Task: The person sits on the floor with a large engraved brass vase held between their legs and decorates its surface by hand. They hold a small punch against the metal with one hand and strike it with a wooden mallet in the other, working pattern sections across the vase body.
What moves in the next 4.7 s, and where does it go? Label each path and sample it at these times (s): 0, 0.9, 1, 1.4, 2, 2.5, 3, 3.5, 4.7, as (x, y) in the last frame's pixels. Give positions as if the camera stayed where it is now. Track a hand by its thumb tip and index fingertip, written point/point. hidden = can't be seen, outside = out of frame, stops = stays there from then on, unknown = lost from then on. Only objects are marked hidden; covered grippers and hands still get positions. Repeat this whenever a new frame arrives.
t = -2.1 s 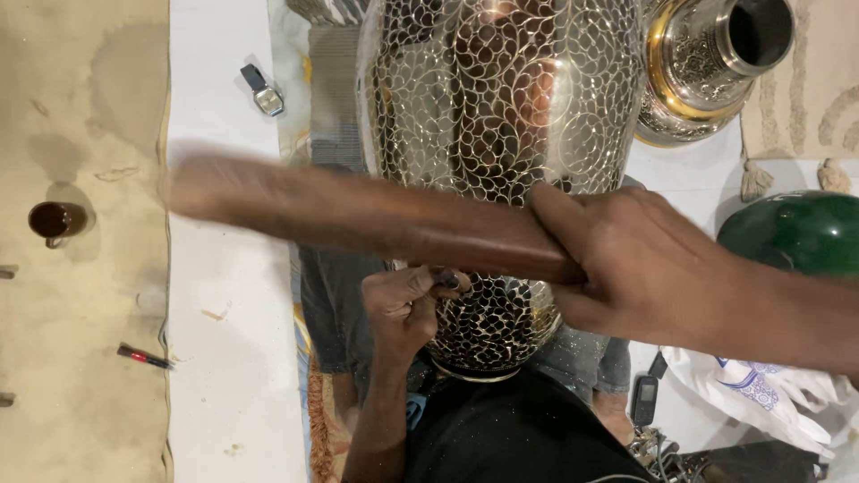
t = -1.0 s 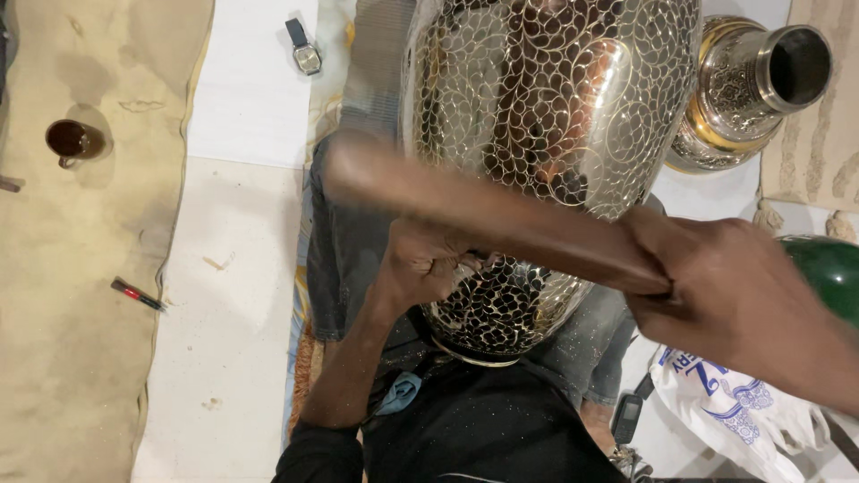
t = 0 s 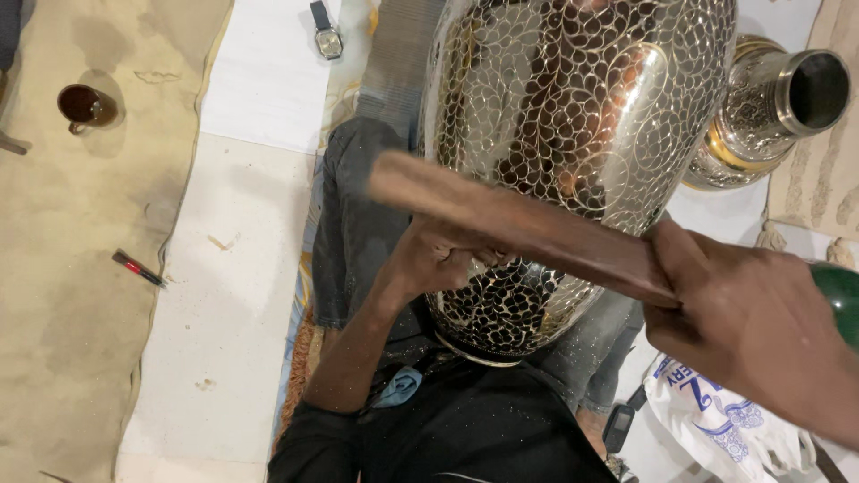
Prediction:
wooden mallet stick: (526, 231) (542, 193) (531, 196) (497, 203) (498, 147) (509, 208) (530, 166) (545, 186) (537, 218)
left hand: (474, 247)/(502, 239) (478, 222)/(498, 205) (474, 224)/(498, 209) (482, 227)/(502, 219) (477, 228)/(499, 210) (476, 230)/(497, 215) (469, 234)/(503, 214) (474, 237)/(503, 226) (468, 254)/(505, 221)
right hand: (653, 316)/(664, 263) (621, 297)/(623, 253) (631, 289)/(632, 239) (645, 269)/(655, 246) (643, 270)/(640, 237) (655, 276)/(658, 247) (653, 285)/(659, 238) (640, 287)/(651, 253) (651, 313)/(664, 265)

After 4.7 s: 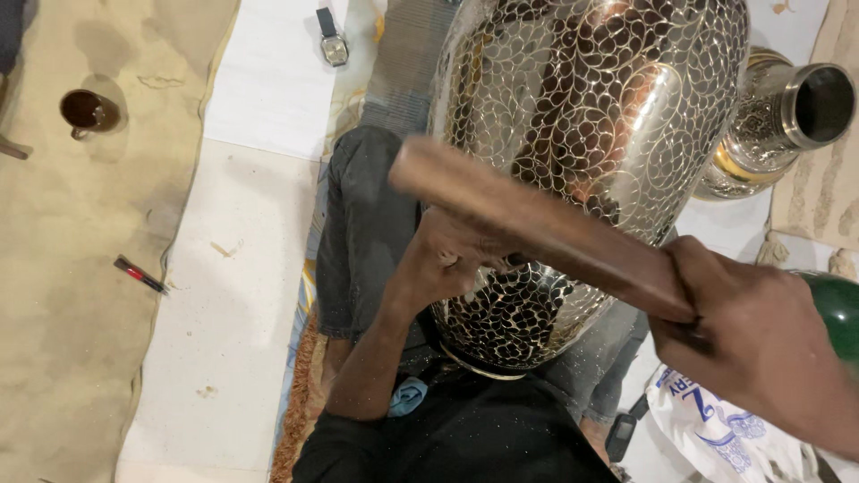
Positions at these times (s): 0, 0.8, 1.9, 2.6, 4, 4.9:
wooden mallet stick: (544, 231) (573, 171) (552, 153) (541, 213) (495, 152) (503, 185)
small dark metal punch: (514, 258) (522, 240) (525, 241) (517, 249) (514, 239) (510, 248)
left hand: (474, 267)/(513, 236) (477, 245)/(516, 220) (478, 254)/(516, 239) (485, 244)/(519, 233) (484, 239)/(518, 216) (483, 235)/(518, 233)
right hand: (660, 328)/(673, 281) (633, 308)/(648, 265) (662, 286)/(667, 259) (666, 317)/(676, 269) (655, 292)/(640, 258) (659, 296)/(648, 258)

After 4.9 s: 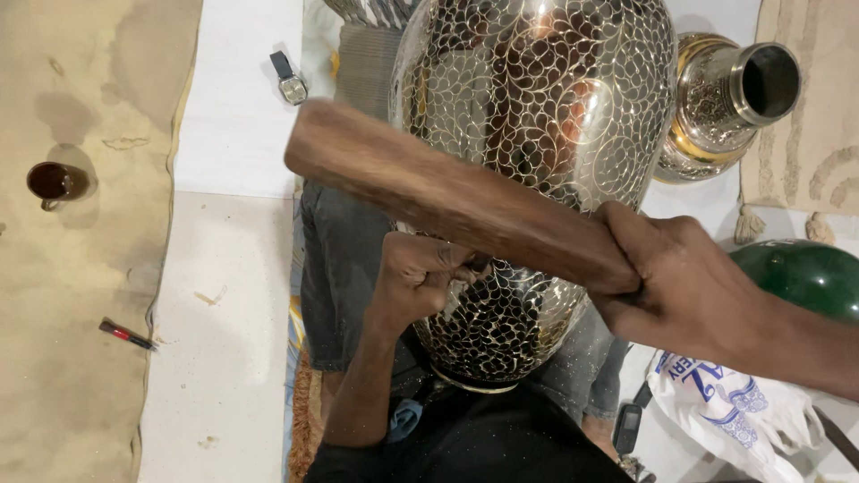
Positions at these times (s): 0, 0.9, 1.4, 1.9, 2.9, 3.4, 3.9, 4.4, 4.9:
wooden mallet stick: (463, 201) (467, 215) (429, 150) (461, 191) (456, 180) (466, 153) (681, 190) (639, 241) (571, 240)
small dark metal punch: (478, 263) (470, 253) (472, 241) (475, 246) (481, 248) (483, 249) (445, 227) (519, 255) (516, 262)
left hand: (452, 253)/(482, 248) (459, 245)/(472, 231) (458, 248)/(473, 228) (459, 252)/(474, 234) (463, 251)/(481, 237) (452, 261)/(475, 233) (465, 249)/(466, 233) (468, 256)/(521, 236) (464, 259)/(519, 247)
right hand: (627, 292)/(611, 256) (613, 257)/(600, 234) (610, 258)/(599, 232) (625, 273)/(608, 245) (603, 265)/(596, 239) (614, 279)/(604, 242) (576, 321)/(590, 308) (588, 327)/(602, 314) (647, 303)/(647, 272)

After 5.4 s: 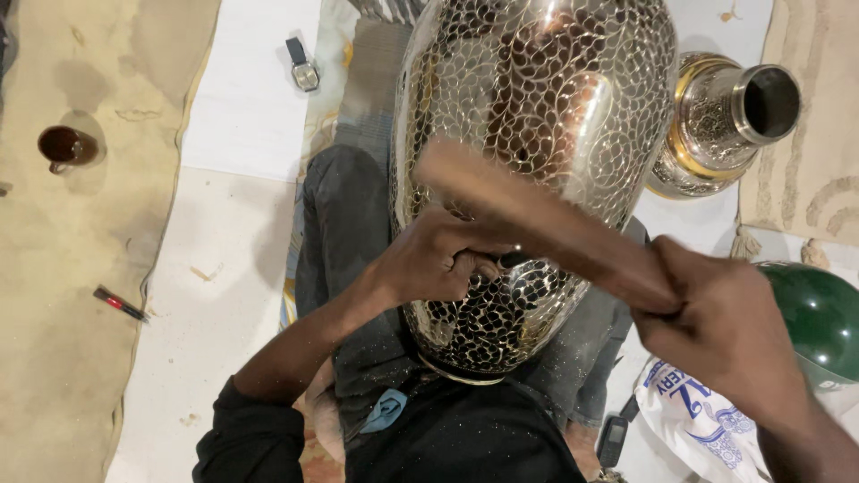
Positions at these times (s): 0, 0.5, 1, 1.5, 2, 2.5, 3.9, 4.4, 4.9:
wooden mallet stick: (548, 228) (549, 222) (654, 197) (578, 230) (729, 244) (574, 256) (609, 266) (630, 263) (629, 263)
small dark metal punch: (515, 258) (519, 257) (529, 257) (530, 263) (535, 266) (526, 269) hidden hidden hidden
left hand: (465, 246)/(524, 242) (469, 256)/(531, 239) (467, 269)/(540, 240) (471, 269)/(543, 245) (482, 274)/(544, 251) (484, 261)/(544, 255) outside/(382, 464) unknown
right hand: (638, 302)/(660, 297) (632, 308)/(639, 288) (629, 319)/(640, 297) (624, 316)/(646, 307) (615, 316)/(647, 331) (609, 323)/(621, 310) (525, 340)/(537, 332) stops

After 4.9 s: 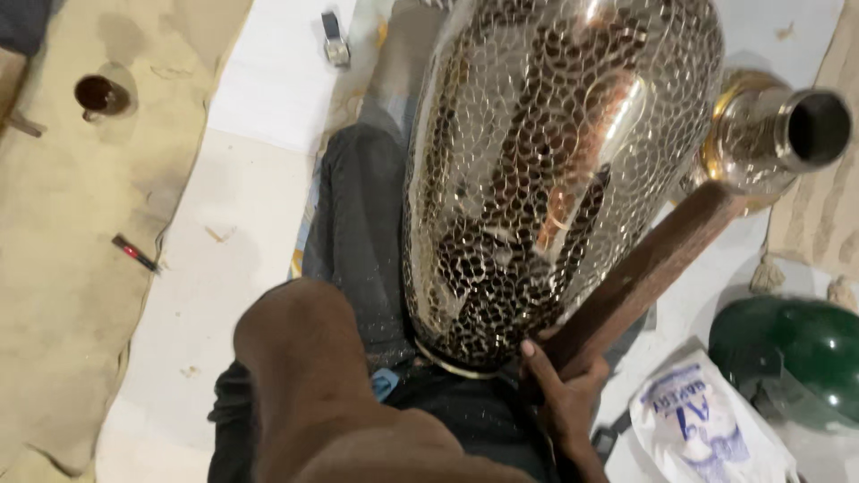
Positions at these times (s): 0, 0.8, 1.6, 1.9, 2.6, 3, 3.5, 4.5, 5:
wooden mallet stick: (644, 279) (632, 276) (590, 278) (612, 281) (625, 285) (651, 270) (617, 277) (500, 215) (495, 216)
small dark metal punch: hidden hidden (442, 232) hidden hidden hidden (502, 251) (480, 267) (477, 264)
right hand: (528, 348)/(543, 340) (524, 346)/(544, 339) (508, 338)/(521, 331) (516, 342)/(532, 335) (516, 344)/(533, 338) (521, 351)/(536, 344) (525, 351)/(540, 342) (618, 321)/(606, 256) (648, 293)/(641, 266)

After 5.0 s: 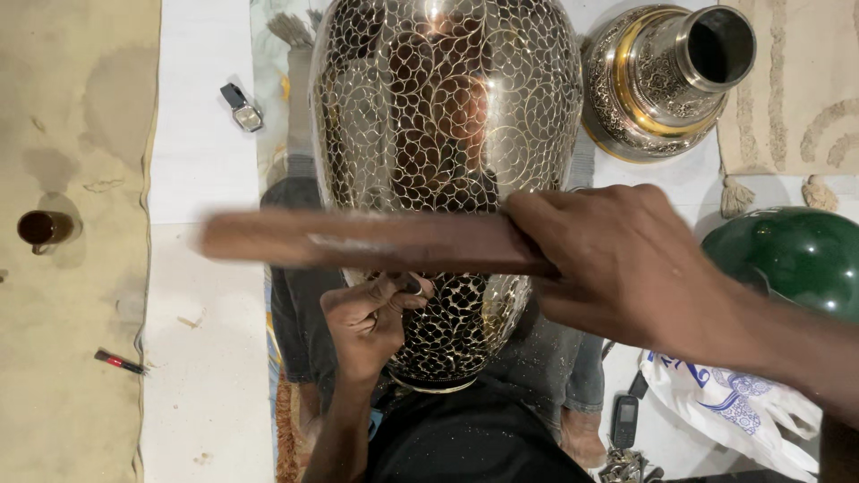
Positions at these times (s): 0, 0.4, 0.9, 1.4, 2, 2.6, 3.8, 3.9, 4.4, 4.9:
wooden mallet stick: (383, 241) (372, 255) (379, 262) (362, 253) (326, 219) (565, 190) (433, 246) (442, 199) (456, 175) (472, 186)
small dark metal punch: (407, 283) (409, 288) (410, 289) (412, 289) (416, 285) (394, 257) (439, 281) (447, 268) (447, 269) (405, 254)
left hand: (404, 283)/(414, 273) (402, 285)/(412, 273) (405, 284)/(417, 276) (407, 284)/(418, 277) (409, 282)/(423, 273) (415, 278)/(421, 265) (421, 274)/(446, 262) (416, 273)/(446, 251) (417, 277)/(443, 260) (397, 259)/(410, 246)
right hand: (550, 271)/(531, 249) (531, 277)/(518, 247) (522, 280)/(506, 246) (520, 290)/(513, 248) (523, 284)/(509, 250) (507, 307)/(520, 298) (569, 314)/(568, 273) (571, 312)/(563, 266) (574, 309)/(573, 271) (571, 291)/(573, 255)

